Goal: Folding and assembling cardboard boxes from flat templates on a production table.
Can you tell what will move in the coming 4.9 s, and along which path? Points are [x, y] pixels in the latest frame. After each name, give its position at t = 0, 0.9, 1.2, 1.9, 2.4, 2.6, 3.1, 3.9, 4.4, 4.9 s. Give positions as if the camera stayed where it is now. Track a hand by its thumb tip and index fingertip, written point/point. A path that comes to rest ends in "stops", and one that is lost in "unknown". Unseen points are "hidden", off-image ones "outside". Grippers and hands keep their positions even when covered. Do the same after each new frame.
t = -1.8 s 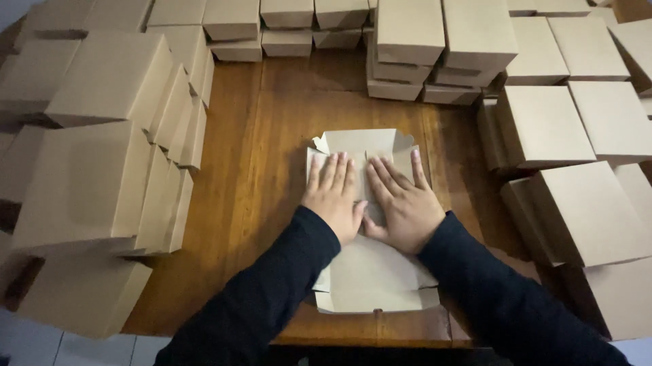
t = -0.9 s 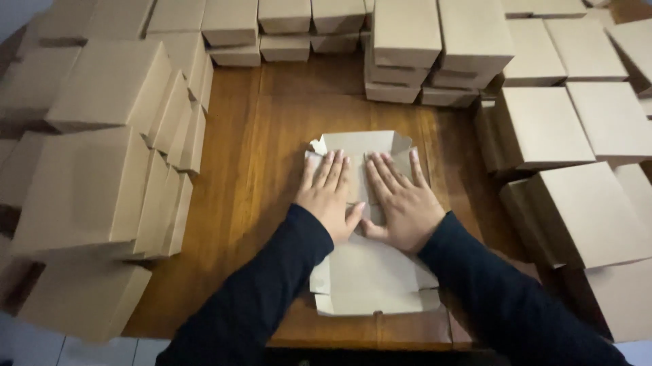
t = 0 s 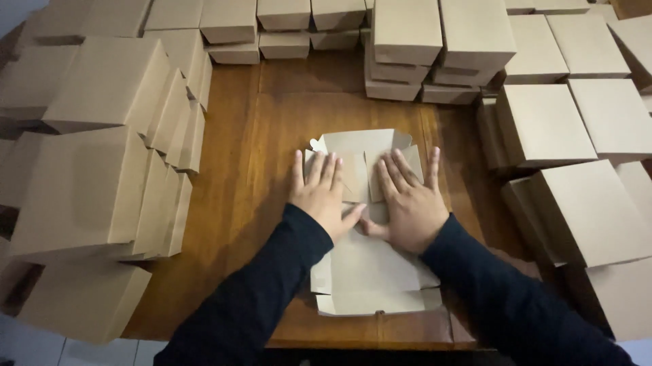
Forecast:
flat cardboard box template: [368, 216] [369, 215] [367, 213] [367, 214] [366, 213] [368, 216] [373, 205] [372, 213] [369, 233] [369, 236]
left hand: [363, 209]/[340, 163] [362, 214]/[342, 161] [363, 211]/[347, 172] [361, 213]/[352, 176] [359, 211]/[354, 187] [352, 200]/[346, 165] [309, 181]/[301, 142] [319, 182]/[332, 170] [362, 222]/[363, 193] [367, 231]/[358, 188]
right hand: [361, 218]/[379, 163] [358, 222]/[375, 160] [356, 215]/[374, 170] [356, 220]/[366, 177] [356, 218]/[373, 186] [383, 196]/[390, 174] [430, 176]/[420, 157] [420, 179]/[406, 169] [362, 225]/[361, 187] [365, 224]/[359, 186]

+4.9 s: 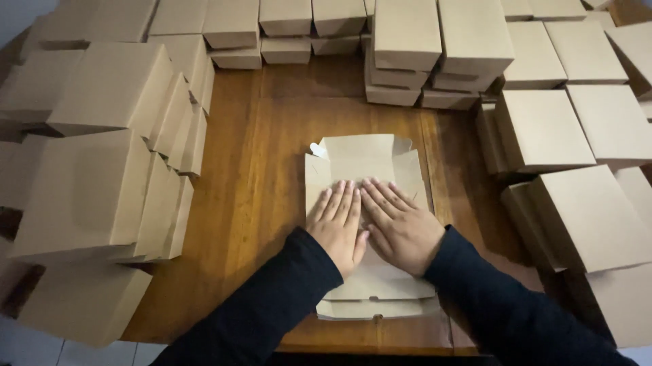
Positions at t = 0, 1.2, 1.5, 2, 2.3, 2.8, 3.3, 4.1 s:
left hand: [367, 235]/[358, 192] [367, 240]/[362, 195] [360, 240]/[327, 189] [364, 238]/[350, 193] [362, 239]/[330, 190] [363, 240]/[337, 194] [368, 241]/[367, 199] [368, 240]/[365, 195]
right hand: [365, 229]/[359, 191] [365, 231]/[363, 193] [366, 228]/[399, 184] [365, 228]/[380, 186] [368, 229]/[402, 184] [367, 230]/[398, 188] [366, 230]/[367, 194] [366, 230]/[364, 195]

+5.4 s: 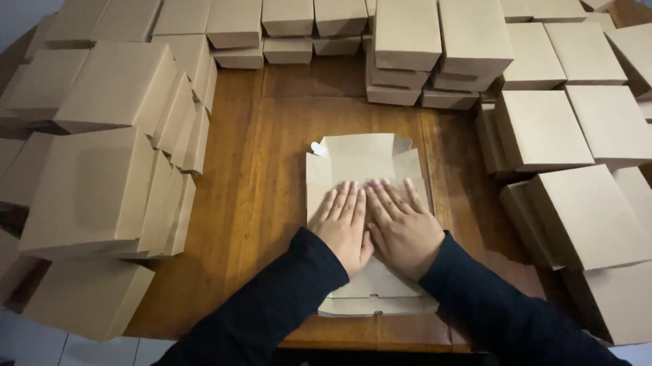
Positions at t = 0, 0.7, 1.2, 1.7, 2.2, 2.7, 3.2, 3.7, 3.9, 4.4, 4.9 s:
flat cardboard box template: [371, 239] [370, 240] [369, 239] [368, 239] [369, 238] [369, 240] [369, 238] [367, 237] [368, 237] [370, 235] [371, 222]
left hand: [367, 237]/[362, 191] [365, 236]/[350, 192] [364, 237]/[360, 193] [362, 237]/[333, 190] [362, 235]/[330, 189] [365, 237]/[360, 197] [365, 235]/[358, 193] [360, 235]/[330, 188] [365, 236]/[356, 190] [315, 228]/[349, 199] [311, 188]/[324, 186]
right hand: [365, 227]/[366, 190] [362, 226]/[377, 184] [365, 228]/[364, 190] [366, 227]/[409, 183] [367, 223]/[400, 182] [360, 228]/[381, 185] [367, 225]/[378, 185] [365, 223]/[402, 182] [364, 222]/[373, 183] [414, 205]/[396, 185] [429, 200]/[407, 182]

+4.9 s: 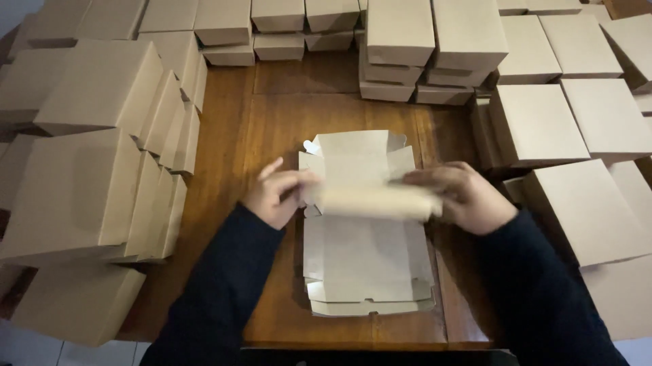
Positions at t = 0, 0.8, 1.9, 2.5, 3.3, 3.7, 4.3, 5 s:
flat cardboard box template: [365, 222] [363, 204] stops
left hand: [303, 188]/[316, 186] [332, 213]/[323, 190] [343, 224]/[340, 208] [340, 225]/[340, 207] [338, 228]/[340, 200] [338, 227]/[340, 209] [338, 226]/[343, 208] [336, 228]/[341, 199]
right hand: [422, 198]/[400, 180] [387, 202]/[392, 193] [375, 232]/[387, 206] [374, 231]/[387, 207] [371, 229]/[382, 199] [373, 229]/[387, 206] [373, 230]/[386, 207] [372, 226]/[382, 198]

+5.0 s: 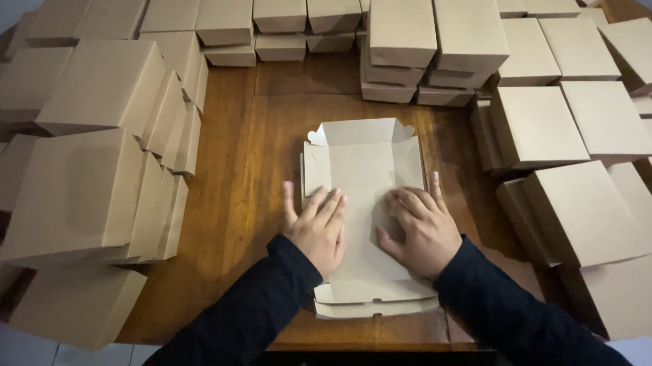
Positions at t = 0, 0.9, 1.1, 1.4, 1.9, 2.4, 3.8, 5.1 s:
flat cardboard box template: [367, 208] [368, 209] [367, 209] [367, 210] [302, 121] [359, 139] [369, 239] [370, 241]
left hand: [341, 228]/[346, 200] [345, 226]/[349, 205] [344, 222]/[344, 201] [333, 199]/[334, 190] [273, 187]/[257, 179] [345, 255]/[331, 240] [325, 172]/[315, 152] [330, 175]/[329, 170]
right hand: [377, 227]/[387, 199] [381, 221]/[390, 205] [382, 218]/[392, 200] [406, 192]/[405, 188] [414, 204]/[435, 161] [430, 203]/[440, 183] [404, 158]/[398, 142] [383, 169]/[385, 164]

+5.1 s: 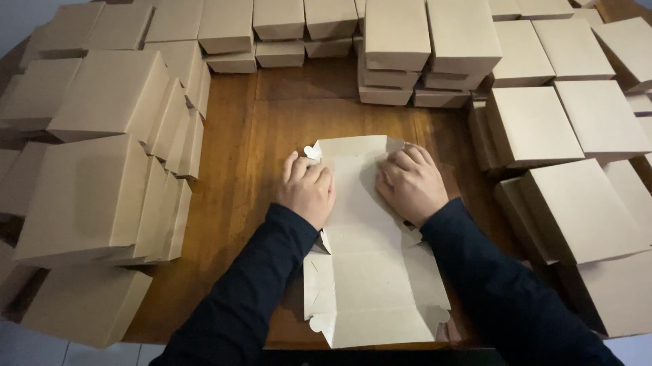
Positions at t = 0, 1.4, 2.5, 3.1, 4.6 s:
left hand: [329, 178]/[328, 172] [328, 180]/[329, 170] [329, 177]/[332, 164] [329, 180]/[329, 175] [352, 197]/[346, 170]
right hand: [379, 171]/[381, 166] [380, 173]/[382, 168] [377, 174]/[379, 162] [369, 177]/[377, 161] [362, 205]/[359, 182]

